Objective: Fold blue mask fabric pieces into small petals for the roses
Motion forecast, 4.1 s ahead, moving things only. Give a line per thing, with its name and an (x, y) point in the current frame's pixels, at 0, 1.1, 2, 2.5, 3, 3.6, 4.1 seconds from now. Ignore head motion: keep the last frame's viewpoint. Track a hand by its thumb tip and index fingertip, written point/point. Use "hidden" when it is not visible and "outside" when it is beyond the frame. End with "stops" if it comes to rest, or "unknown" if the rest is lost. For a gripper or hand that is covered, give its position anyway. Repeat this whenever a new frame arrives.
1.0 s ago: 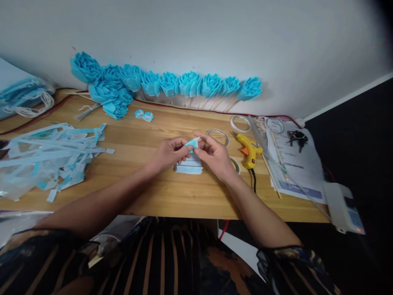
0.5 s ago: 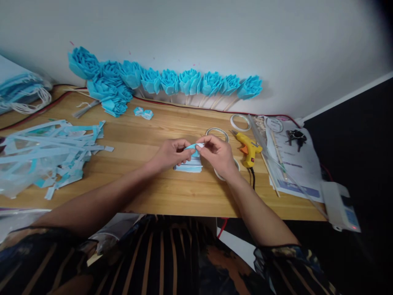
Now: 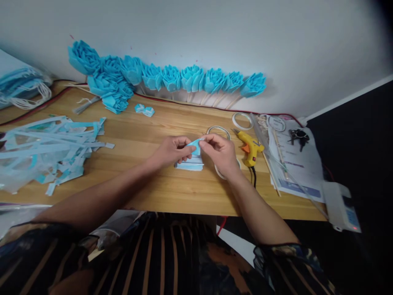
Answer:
left hand: (197, 149)/(190, 154) (199, 149)/(190, 153) (201, 147)/(191, 152) (199, 146)/(191, 152) (198, 145)/(190, 149) (198, 146)/(189, 150) (196, 142)/(191, 145)
right hand: (199, 143)/(198, 142) (197, 146)/(195, 134) (203, 144)/(190, 141) (201, 144)/(188, 142) (208, 138)/(204, 120) (199, 146)/(192, 132) (198, 146)/(192, 131)

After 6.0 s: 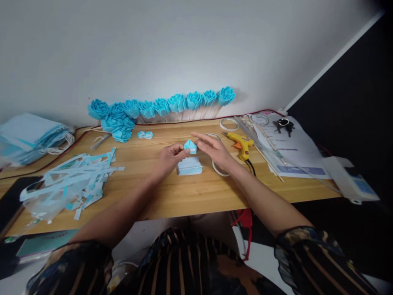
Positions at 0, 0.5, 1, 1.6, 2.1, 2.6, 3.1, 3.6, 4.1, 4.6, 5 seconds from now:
folded blue fabric petal: (190, 147) (187, 146) (182, 142) (171, 142) (171, 142) (171, 142) (171, 142) (171, 142) (171, 142) hidden hidden
thin white tape roll: (212, 138) (212, 138) (212, 138) (212, 138) (194, 145) (190, 150) (187, 144) (190, 144) (192, 148) (186, 135) (175, 133)
left hand: (191, 150)/(186, 156) (190, 149)/(186, 152) (184, 145)/(181, 148) (169, 137)/(166, 131) (176, 139)/(183, 136) (179, 151)/(187, 154) (174, 150)/(181, 160) (177, 149)/(184, 155) (180, 150)/(184, 159) (175, 136)/(178, 129) (180, 140)/(185, 137)
right hand: (196, 144)/(188, 134) (201, 139)/(196, 129) (219, 128)/(214, 124) (220, 142)/(218, 142) (208, 139)/(209, 141) (195, 138)/(196, 140) (200, 133)/(203, 144) (201, 137)/(196, 140) (200, 141)/(197, 148) (191, 143)/(192, 145) (187, 146)/(185, 145)

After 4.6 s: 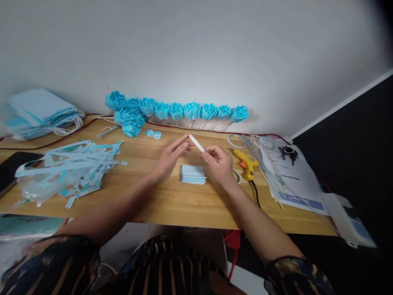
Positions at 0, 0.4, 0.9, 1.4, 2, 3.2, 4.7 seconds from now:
thin white tape roll: (196, 143) (187, 139) (189, 140) (194, 146) (192, 148) (192, 144) (196, 144)
white-handled scissors: (231, 174) (231, 174) (219, 168) (223, 160) (208, 179) (199, 174) (196, 166)
left hand: (187, 142)/(189, 136) (192, 147)/(197, 145) (185, 143)/(194, 144) (187, 138)/(192, 150) (182, 132)/(194, 146) (185, 142)/(189, 146) (184, 145)/(188, 155)
right hand: (201, 152)/(201, 155) (196, 155)/(194, 154) (225, 175)/(224, 168) (225, 172)/(219, 159) (217, 181)/(195, 183) (206, 176)/(185, 179) (201, 165)/(185, 169)

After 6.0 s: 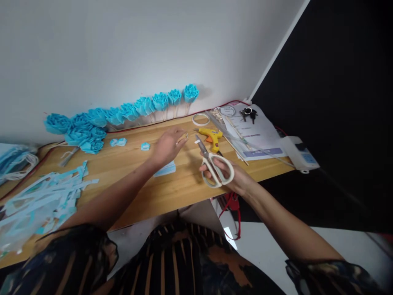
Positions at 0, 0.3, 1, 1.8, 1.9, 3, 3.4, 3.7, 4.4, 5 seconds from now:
folded blue fabric petal: (146, 147) (146, 147) (146, 147) (146, 147) (146, 147) (155, 146) (159, 144) stops
white-handled scissors: (207, 156) (201, 151) (196, 158) (189, 148) (189, 154) (178, 162) stops
left hand: (187, 139)/(189, 135) (202, 151)/(203, 159) (199, 159)/(195, 163) (191, 148)/(190, 156) (192, 157)/(191, 169) (151, 141)/(151, 144) (160, 144)/(161, 146) (157, 144)/(156, 149) stops
right hand: (213, 159)/(204, 157) (205, 158)/(194, 148) (198, 140)/(194, 142) (202, 160)/(209, 137) (206, 163)/(212, 139) (163, 144)/(160, 120) (160, 141)/(159, 119) (165, 134)/(165, 131) (160, 141)/(160, 141) (160, 139)/(160, 140)

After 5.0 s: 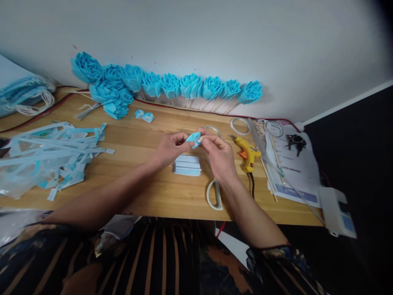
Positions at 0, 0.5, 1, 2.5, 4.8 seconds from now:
folded blue fabric petal: (195, 139) (195, 140) (192, 141) (199, 141) (189, 130)
left hand: (197, 144)/(189, 148) (197, 144)/(190, 147) (198, 143)/(191, 146) (197, 140)/(192, 144) (184, 130)/(180, 139)
right hand: (202, 139)/(199, 139) (200, 140)/(198, 139) (198, 141)/(197, 140) (202, 139)/(201, 129) unknown

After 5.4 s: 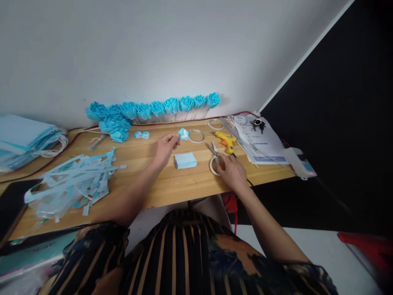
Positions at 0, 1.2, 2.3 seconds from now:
left hand: (179, 135)/(179, 143) (181, 137)/(178, 143) (185, 142)/(181, 146)
right hand: (218, 165)/(218, 154) (184, 137)/(186, 142) (189, 132)/(188, 141)

